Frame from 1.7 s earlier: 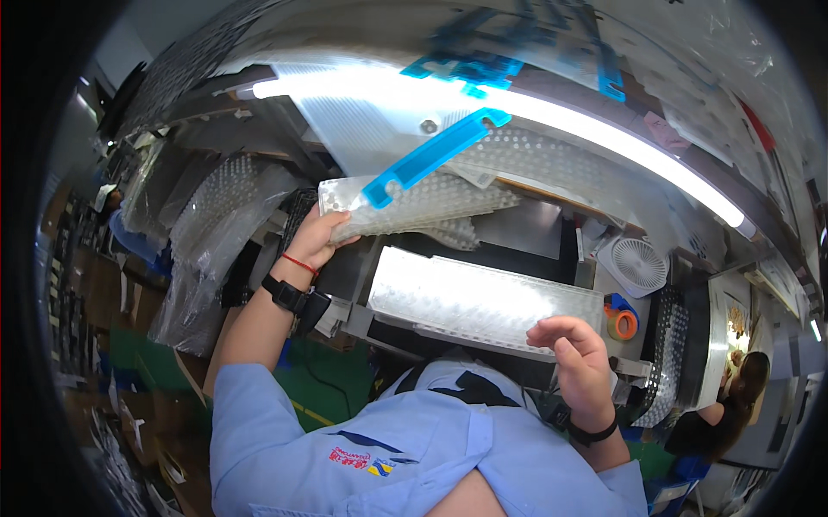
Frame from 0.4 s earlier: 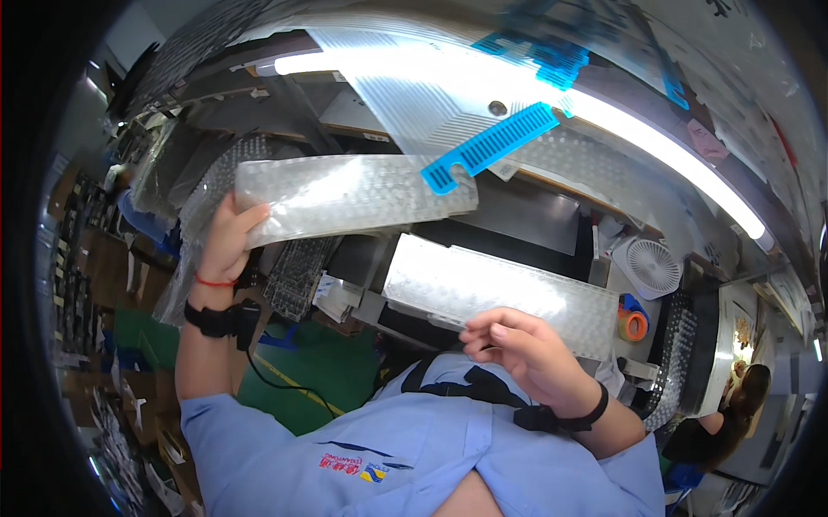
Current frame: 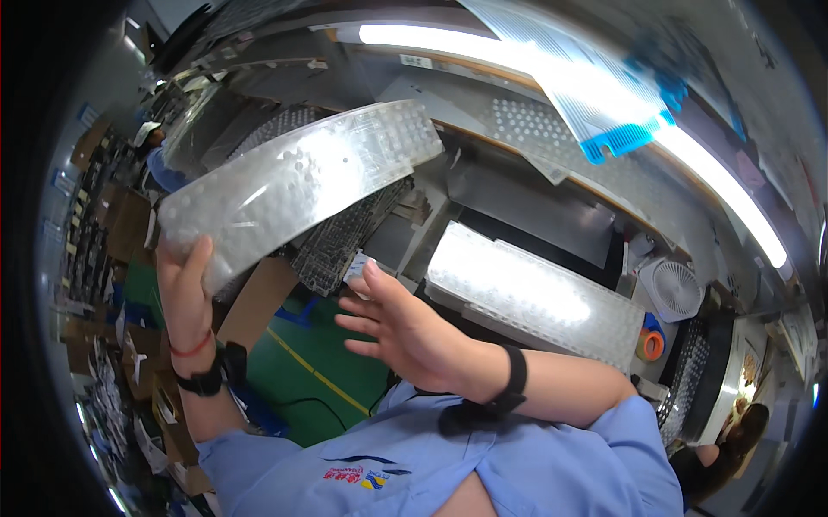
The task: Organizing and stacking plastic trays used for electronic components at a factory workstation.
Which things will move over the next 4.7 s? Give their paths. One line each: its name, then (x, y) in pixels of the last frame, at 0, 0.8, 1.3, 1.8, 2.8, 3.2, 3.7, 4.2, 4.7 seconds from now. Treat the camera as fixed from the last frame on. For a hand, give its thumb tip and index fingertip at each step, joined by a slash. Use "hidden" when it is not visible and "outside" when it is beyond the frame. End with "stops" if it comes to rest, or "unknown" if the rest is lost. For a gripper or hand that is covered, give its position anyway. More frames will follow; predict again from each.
thin stack of clear dimpled trays: (300, 181) (452, 301) (487, 281) (482, 236) (557, 329) (563, 327) (565, 330) (569, 331) (575, 332)
left hand: (202, 240)/(192, 213) (308, 477)/(353, 389) (486, 220)/(504, 203) (410, 179)/(455, 169) (475, 323)/(481, 302) stops
right hand: (377, 261)/(352, 291) (538, 233)/(470, 213) (518, 257)/(500, 229) (548, 360)/(535, 314) (666, 330)/(673, 307) (671, 341)/(667, 339) (672, 339)/(670, 333) (672, 339)/(670, 329) (677, 342)/(677, 331)

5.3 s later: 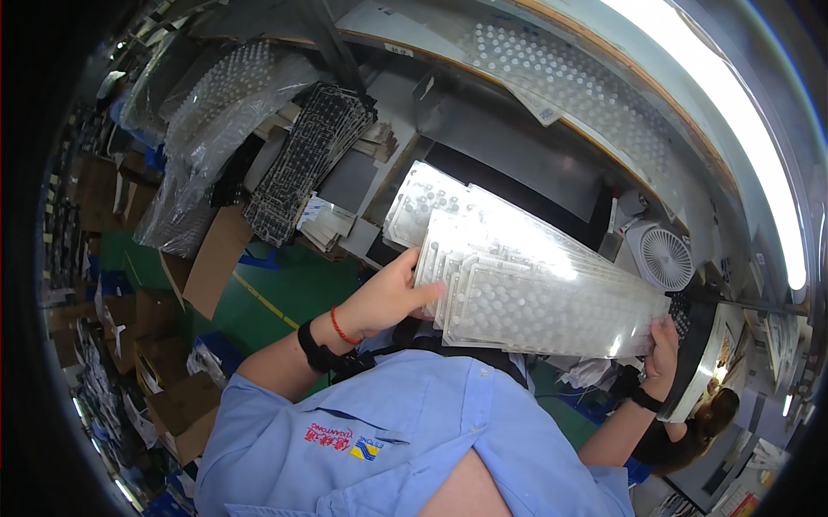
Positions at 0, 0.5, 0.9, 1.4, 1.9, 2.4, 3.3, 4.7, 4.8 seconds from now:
thin stack of clear dimpled trays: (546, 297) (543, 299) (545, 302) (551, 306) (541, 267) (538, 246) (537, 166) (499, 134) (499, 134)
left hand: (444, 285)/(448, 259) (439, 279)/(446, 260) (435, 273)/(443, 262) (443, 310)/(443, 258) (418, 255)/(424, 196) (422, 233)/(399, 185) (448, 121)/(456, 133) (229, 269)/(236, 262) (227, 273)/(234, 267)
right hand: (656, 319)/(655, 305) (651, 318)/(650, 300) (655, 322)/(653, 307) (648, 330)/(650, 311) (625, 341)/(650, 318) (616, 327)/(636, 311) (608, 199)/(604, 190) (436, 331)/(458, 242) (316, 352)/(337, 264)

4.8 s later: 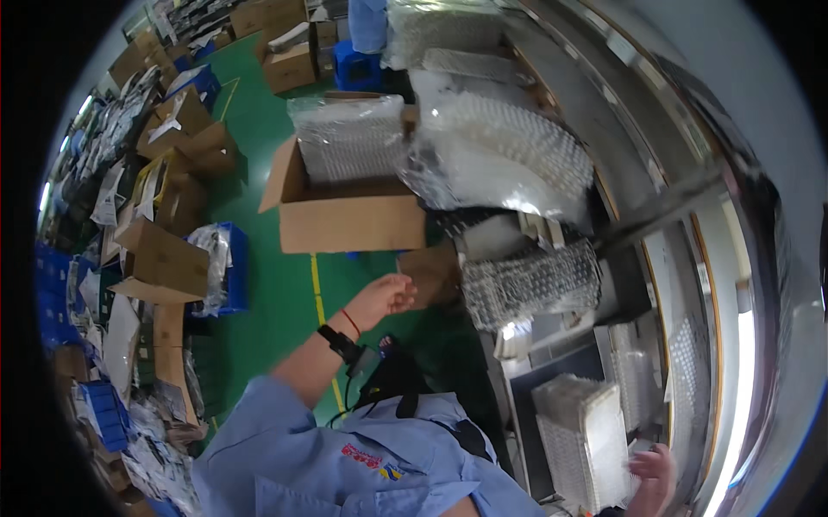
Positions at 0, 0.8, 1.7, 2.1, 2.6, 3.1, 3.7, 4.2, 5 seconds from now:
clear plastic bag of stacked trays: (349, 140) (349, 140) (354, 134) (352, 134) (359, 140) (345, 149) (331, 170) stops
left hand: (403, 283)/(411, 283) (264, 225)/(271, 223) (256, 151)/(262, 152) (286, 120)/(289, 122) (309, 119)/(304, 122) (279, 143)/(282, 145) (345, 166)/(342, 170) (354, 176)/(354, 174) (339, 173)/(343, 174)
right hand: (635, 489)/(645, 458) (332, 199)/(328, 193) (403, 115)/(411, 108) (411, 120)/(418, 116) (421, 134)/(426, 134) (407, 141)/(408, 144) (359, 185)/(362, 185) (360, 180)/(374, 169) (360, 179)/(366, 173)

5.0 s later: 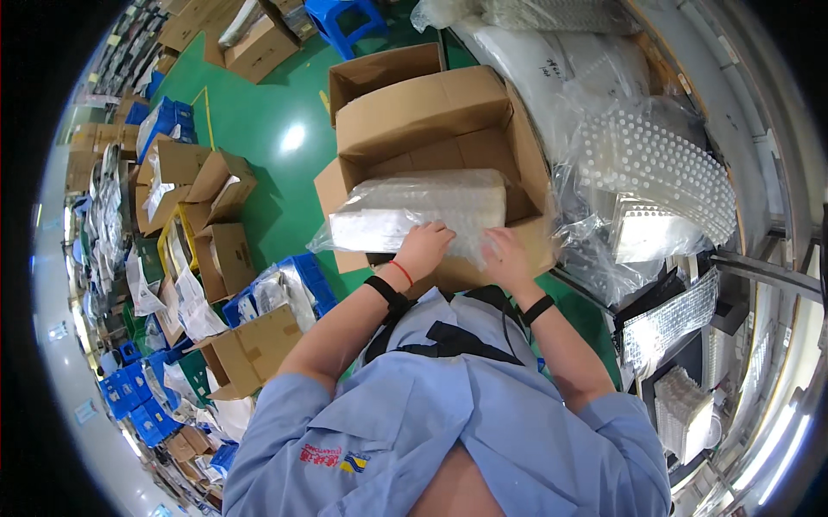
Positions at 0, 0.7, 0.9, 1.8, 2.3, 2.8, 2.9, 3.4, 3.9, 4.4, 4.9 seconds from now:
left hand: (446, 239)/(450, 237) (449, 244)/(455, 236) (464, 238)/(467, 230) (454, 239)/(452, 240) (455, 245)/(455, 244) (443, 243)/(443, 241) (437, 241)/(437, 240) (444, 242)/(440, 239) (486, 215)/(471, 215) (462, 198)/(450, 200) (468, 212)/(457, 213)
right hand: (482, 248)/(485, 234) (489, 237)/(488, 233) (487, 237)/(488, 232) (535, 229)/(531, 233) (488, 205)/(499, 185) (511, 200)/(517, 203) (524, 201)/(527, 204) (525, 209)/(524, 208) (497, 200)/(503, 204) (517, 211)/(517, 218) (506, 207)/(518, 198)

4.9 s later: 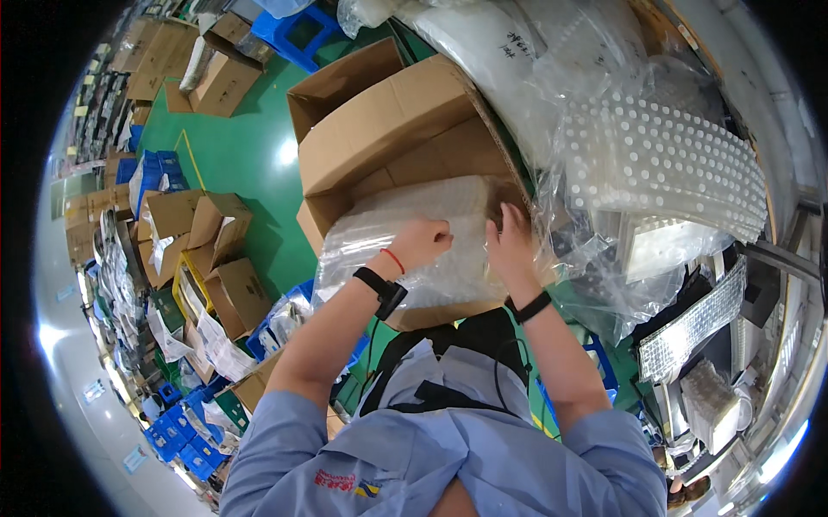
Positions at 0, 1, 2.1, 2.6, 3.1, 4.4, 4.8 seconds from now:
left hand: (450, 238)/(439, 240) (449, 231)/(442, 233) (440, 244)/(432, 245) (382, 229)/(377, 234) (386, 228)/(382, 233) (429, 241)/(422, 228) (386, 279)/(386, 281)
right hand: (494, 222)/(509, 207) (516, 196)/(520, 203) (488, 185)/(499, 188) (510, 196)/(514, 201) (499, 193)/(503, 196) (511, 281)/(507, 279) (501, 260)/(499, 252)

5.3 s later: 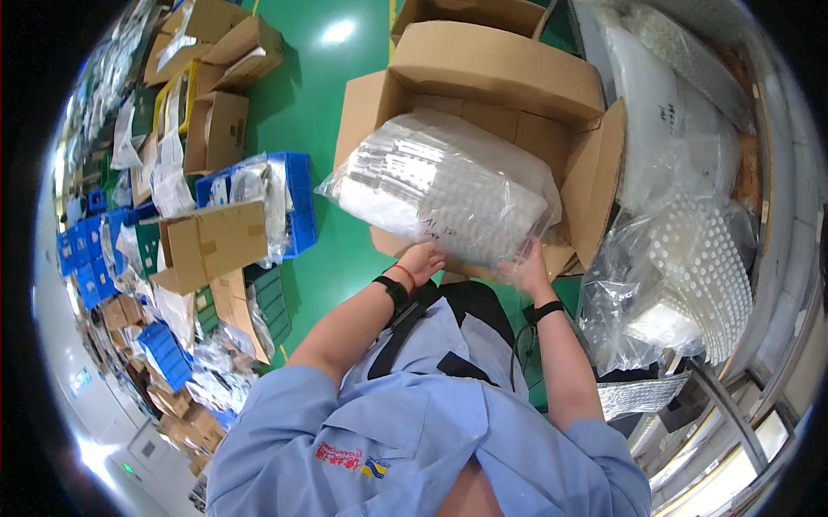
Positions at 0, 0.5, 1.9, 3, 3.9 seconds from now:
left hand: (436, 246)/(442, 246) (446, 240)/(453, 236) (452, 238)/(455, 240) (448, 241)/(460, 241) (531, 268)/(534, 258)
right hand: (498, 265)/(520, 237) (504, 249)/(522, 230) (505, 241)/(521, 229) (525, 250)/(534, 234) (525, 248)/(540, 234)

